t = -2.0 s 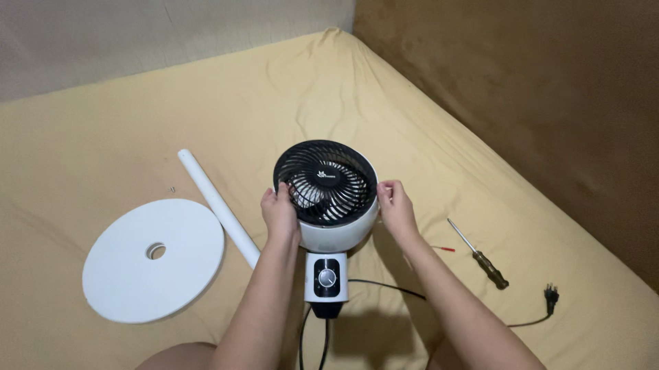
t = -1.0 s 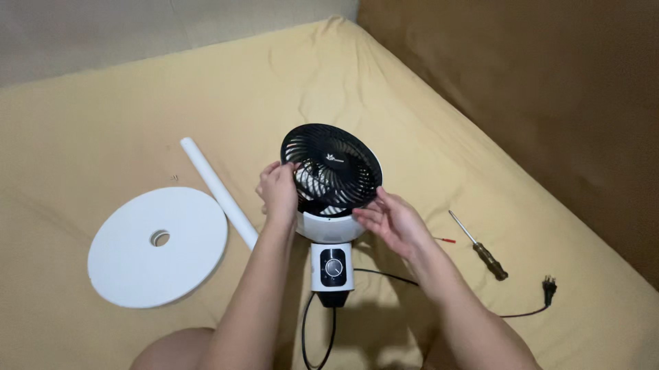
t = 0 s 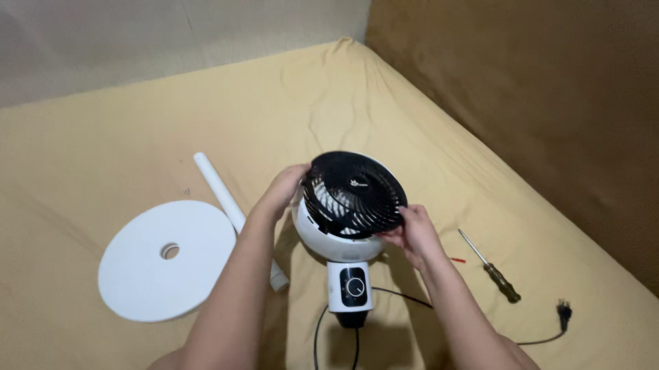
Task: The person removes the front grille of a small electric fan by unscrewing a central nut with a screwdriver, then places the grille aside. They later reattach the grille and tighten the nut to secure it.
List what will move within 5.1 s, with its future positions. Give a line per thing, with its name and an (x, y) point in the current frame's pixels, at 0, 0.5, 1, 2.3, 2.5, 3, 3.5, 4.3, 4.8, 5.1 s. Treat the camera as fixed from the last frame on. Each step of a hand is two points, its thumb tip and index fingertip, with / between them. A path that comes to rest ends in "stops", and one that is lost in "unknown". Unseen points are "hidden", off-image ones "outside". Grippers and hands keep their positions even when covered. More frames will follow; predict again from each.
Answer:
black round fan grille: (355, 190) (339, 190) (339, 195) (321, 202) (317, 203) (320, 206) (325, 206) (325, 212) (314, 207) (326, 199)
white fan body with dial and cord: (345, 214) (345, 214) (345, 214) (340, 213) (337, 215) (337, 214) (333, 214) (330, 224) stops
left hand: (306, 164)/(307, 166) (296, 164)/(295, 174) (293, 168)/(293, 180) (353, 158)/(337, 154) (345, 157)/(332, 153) (341, 153)/(334, 153) (348, 157)/(341, 158) (347, 157)/(338, 160) (338, 160)/(321, 159) (337, 157)/(323, 157)
right hand: (398, 203)/(396, 206) (383, 203)/(385, 219) (389, 200)/(388, 213) (375, 223)/(375, 219) (376, 228)/(376, 223) (376, 194)/(373, 174) (369, 175)/(358, 165) (365, 173)/(354, 167) (360, 208)/(355, 168) (360, 215)/(358, 179)

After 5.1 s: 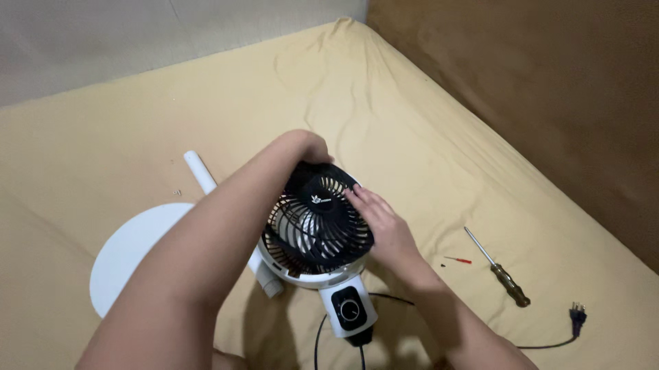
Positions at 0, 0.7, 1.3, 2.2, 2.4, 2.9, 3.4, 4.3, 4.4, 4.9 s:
black round fan grille: (319, 211) (328, 216) (327, 217) (334, 204) (341, 193) (369, 182) (326, 226) (302, 206) (274, 185) (319, 218)
white fan body with dial and cord: (317, 233) (317, 233) (321, 240) (323, 236) (321, 235) (330, 243) (330, 243) (324, 231) (324, 229) (325, 238)
left hand: (333, 161)/(319, 161) (318, 192)/(335, 184) (300, 197)/(341, 183) (335, 217)/(318, 192) (345, 194)/(326, 174) (313, 191)/(319, 175) (291, 208)/(279, 197) (239, 185)/(253, 190) (230, 186)/(247, 189) (247, 210)/(268, 212)
right hand: (354, 233)/(352, 193) (382, 233)/(359, 205) (375, 230)/(386, 196) (371, 222)/(384, 196) (371, 219)/(389, 189) (392, 206)/(392, 188) (366, 247)/(349, 231) (366, 248)/(381, 202) (366, 246)/(383, 201) (388, 222)/(384, 198)

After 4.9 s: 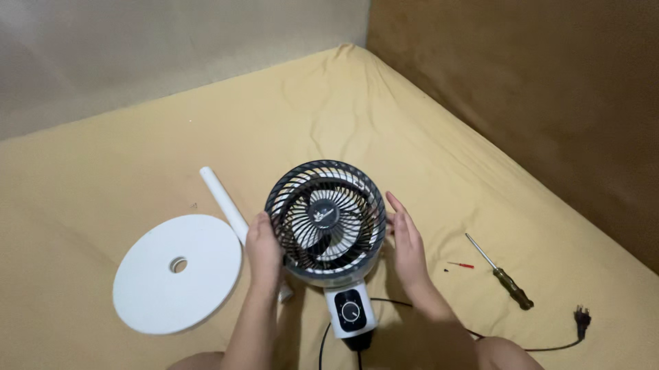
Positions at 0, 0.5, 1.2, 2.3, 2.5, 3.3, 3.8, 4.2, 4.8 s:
black round fan grille: (325, 217) (408, 152) (417, 201) (423, 205) stops
white fan body with dial and cord: (329, 234) (329, 234) (331, 237) (314, 188) (308, 190) (311, 200) stops
left hand: (260, 212)/(278, 214) (248, 230)/(249, 218) (316, 266)/(279, 263) (309, 194)/(267, 208) (302, 198)/(263, 212) (138, 309)/(186, 249) (149, 300)/(199, 244) (159, 291)/(209, 244) (222, 225)/(199, 203)
right hand: (388, 217)/(384, 197) (455, 164)/(444, 158) (430, 201)/(428, 200) (352, 174)/(371, 156) (358, 176)/(376, 159) (455, 210)/(419, 190) (447, 210)/(412, 192) (444, 211)/(410, 196) (462, 180)/(435, 158)

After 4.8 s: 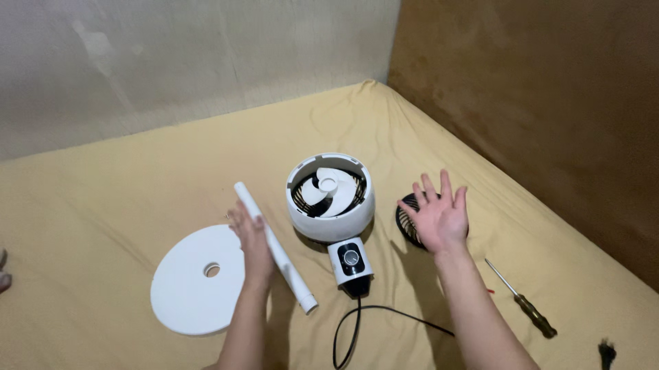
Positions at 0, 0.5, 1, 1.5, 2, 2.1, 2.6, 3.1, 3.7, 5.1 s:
black round fan grille: (427, 220) (427, 220) (427, 220) (428, 219) (436, 208) (429, 197) (441, 202) (360, 230) (349, 233) (353, 241)
white fan body with dial and cord: (331, 201) (331, 201) (331, 201) (330, 200) (343, 212) (352, 227) (356, 263) (357, 254) (349, 243) (353, 248)
left hand: (259, 212)/(240, 195) (349, 254)/(334, 216) (312, 217)/(294, 213) (312, 217)/(286, 217) (321, 236)/(319, 233) (326, 248)/(325, 243) (342, 289)/(304, 275) (306, 243)/(309, 234) (309, 254)/(302, 237) (312, 249)/(302, 250)
right hand: (465, 187)/(441, 171) (345, 246)/(349, 214) (394, 240)/(403, 220) (405, 246)/(407, 223) (419, 227)/(420, 201) (433, 211)/(436, 197) (461, 218)/(461, 200) (364, 276)/(347, 263) (382, 257)/(377, 235) (398, 218)/(399, 216)

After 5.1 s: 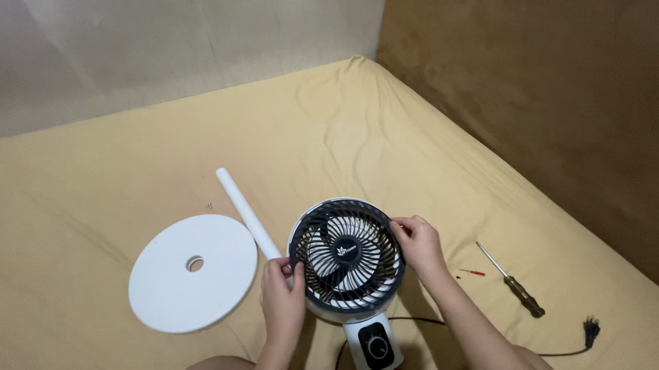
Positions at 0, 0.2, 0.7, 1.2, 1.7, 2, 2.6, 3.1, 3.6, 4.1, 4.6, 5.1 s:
black round fan grille: (346, 255) (344, 253) (345, 255) (344, 234) (344, 256) (339, 255) (343, 255) (343, 253) (345, 259) (334, 270) (327, 271) (332, 267)
white fan body with dial and cord: (346, 266) (344, 267) (346, 270) (344, 268) (344, 268) (344, 268) (344, 268) (344, 268) (347, 273) (337, 278) (338, 268) (336, 275)
left hand: (299, 265)/(289, 265) (299, 265)/(288, 267) (299, 262)/(289, 262) (284, 236)/(281, 234) (287, 262)/(283, 257) (283, 259)/(281, 256) (289, 262)/(284, 256) (289, 258)/(285, 254) (292, 259)/(286, 249) (272, 270)/(273, 251) (281, 243)/(285, 232) (278, 233)/(301, 248)
right hand: (393, 225)/(394, 222) (390, 220)/(391, 218) (392, 222)/(391, 219) (397, 214)/(395, 207) (394, 230)/(391, 224) (392, 230)/(389, 224) (395, 230)/(392, 224) (394, 228)/(389, 223) (395, 232)/(392, 228) (387, 261)/(388, 242) (376, 281)/(389, 250) (385, 262)/(390, 244)

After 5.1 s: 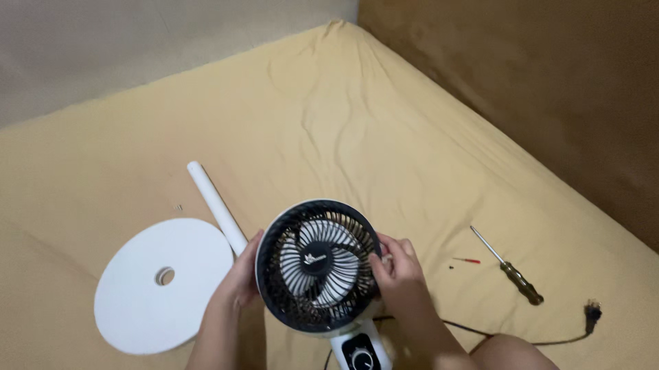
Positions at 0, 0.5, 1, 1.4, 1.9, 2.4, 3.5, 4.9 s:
black round fan grille: (317, 264) (331, 235) (296, 254) (292, 276) (291, 278) (293, 281) (301, 267) (311, 212)
white fan body with dial and cord: (319, 274) (331, 254) (297, 233) (291, 254) (289, 259) (291, 260) (301, 249) (312, 235)
left hand: (258, 232)/(286, 244) (276, 213)/(288, 182) (206, 229)/(206, 202) (201, 261)/(227, 217) (206, 260)/(231, 220) (208, 271)/(237, 216) (260, 249)/(248, 213) (269, 216)/(246, 195)
right hand: (372, 256)/(377, 236) (392, 224)/(396, 215) (361, 250)/(363, 238) (358, 263)/(355, 251) (358, 251)/(354, 245) (365, 252)/(359, 245) (363, 227)/(365, 225) (359, 201)/(367, 184)

